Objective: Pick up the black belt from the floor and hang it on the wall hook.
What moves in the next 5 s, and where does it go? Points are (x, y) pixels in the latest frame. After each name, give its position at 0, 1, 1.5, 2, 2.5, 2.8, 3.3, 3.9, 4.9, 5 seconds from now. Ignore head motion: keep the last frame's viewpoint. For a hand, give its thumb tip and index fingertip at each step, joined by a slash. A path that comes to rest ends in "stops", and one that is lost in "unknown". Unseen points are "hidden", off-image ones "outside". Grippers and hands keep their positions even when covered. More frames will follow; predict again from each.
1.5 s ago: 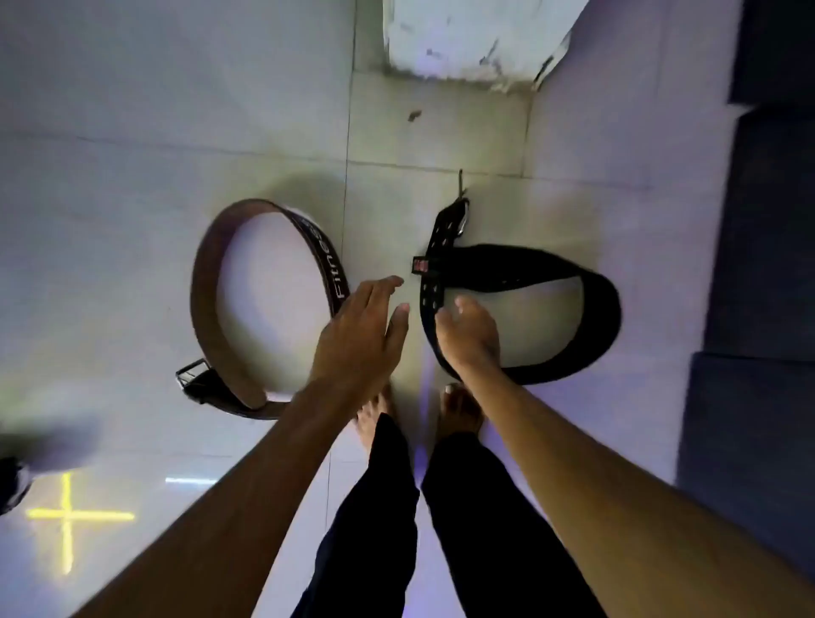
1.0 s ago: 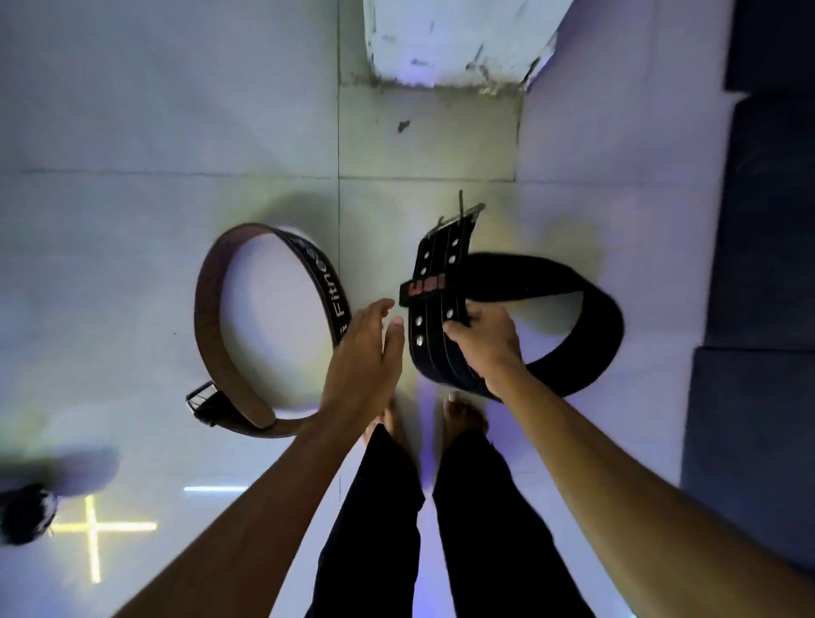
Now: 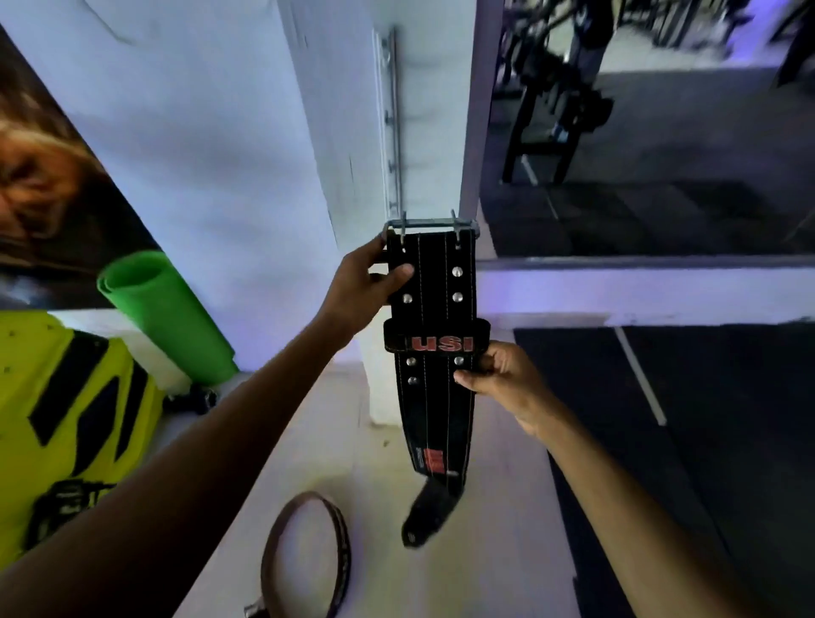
black USI weightlifting belt: (436, 382) (338, 137) (255, 94) (239, 111) (234, 146) (277, 164) (331, 150) (349, 171) (361, 249) (361, 254)
right hand: (456, 381)/(452, 362) outside (315, 84)/(325, 59) (335, 241)/(343, 198) unknown

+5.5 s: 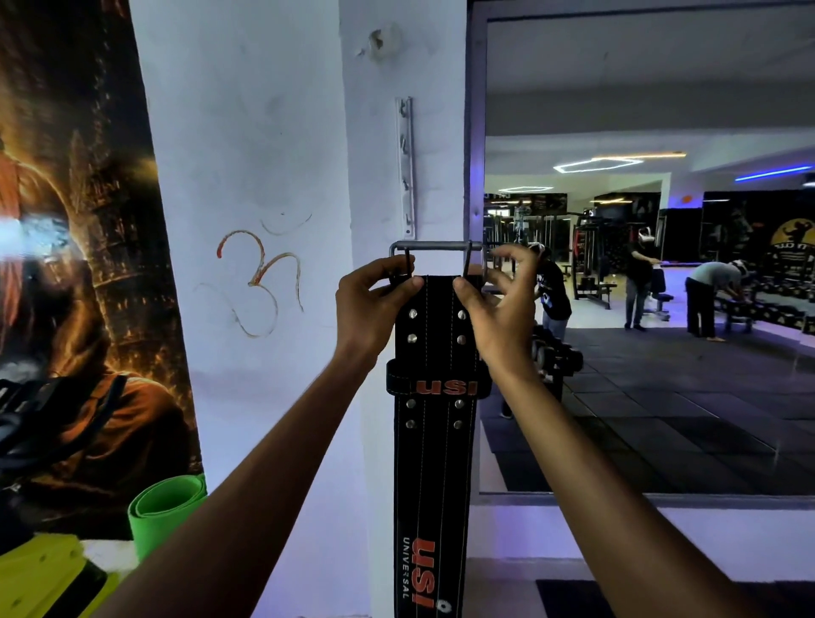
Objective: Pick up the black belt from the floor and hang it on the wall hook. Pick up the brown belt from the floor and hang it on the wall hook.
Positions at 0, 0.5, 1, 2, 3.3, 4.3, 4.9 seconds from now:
black USI weightlifting belt: (433, 459) (420, 410) (396, 336) (404, 315) (382, 349) stops
left hand: (417, 283)/(408, 264) (400, 295)/(385, 267) (393, 255)/(384, 235) (390, 225)/(395, 237) (355, 377)/(360, 377) outside outside
right hand: (459, 283)/(488, 259) (432, 288)/(437, 275) (418, 251)/(419, 249) (419, 227)/(429, 221) (405, 391)/(402, 384) outside outside

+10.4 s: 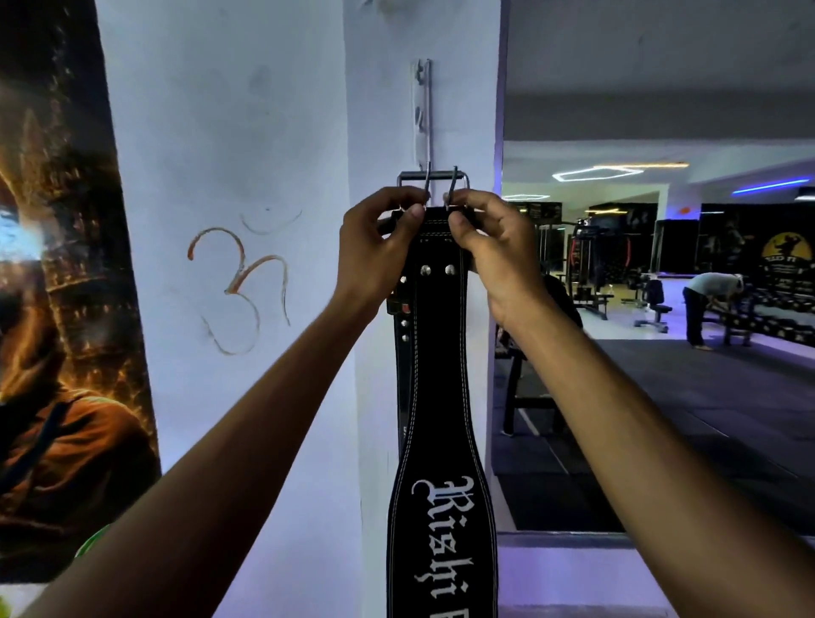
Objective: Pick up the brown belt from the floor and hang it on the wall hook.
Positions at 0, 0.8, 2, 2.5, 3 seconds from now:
brown and black Rishi Fitness leather belt: (441, 433) (421, 308) (420, 290) (422, 301) (422, 301)
left hand: (415, 208)/(425, 201) (413, 144)/(399, 123) (416, 130)/(408, 149) (402, 183)/(394, 173) (405, 251)/(404, 243)
right hand: (451, 218)/(445, 197) (434, 142)/(446, 122) (426, 124)/(448, 121) (432, 177)/(446, 159) (437, 239)/(443, 219)

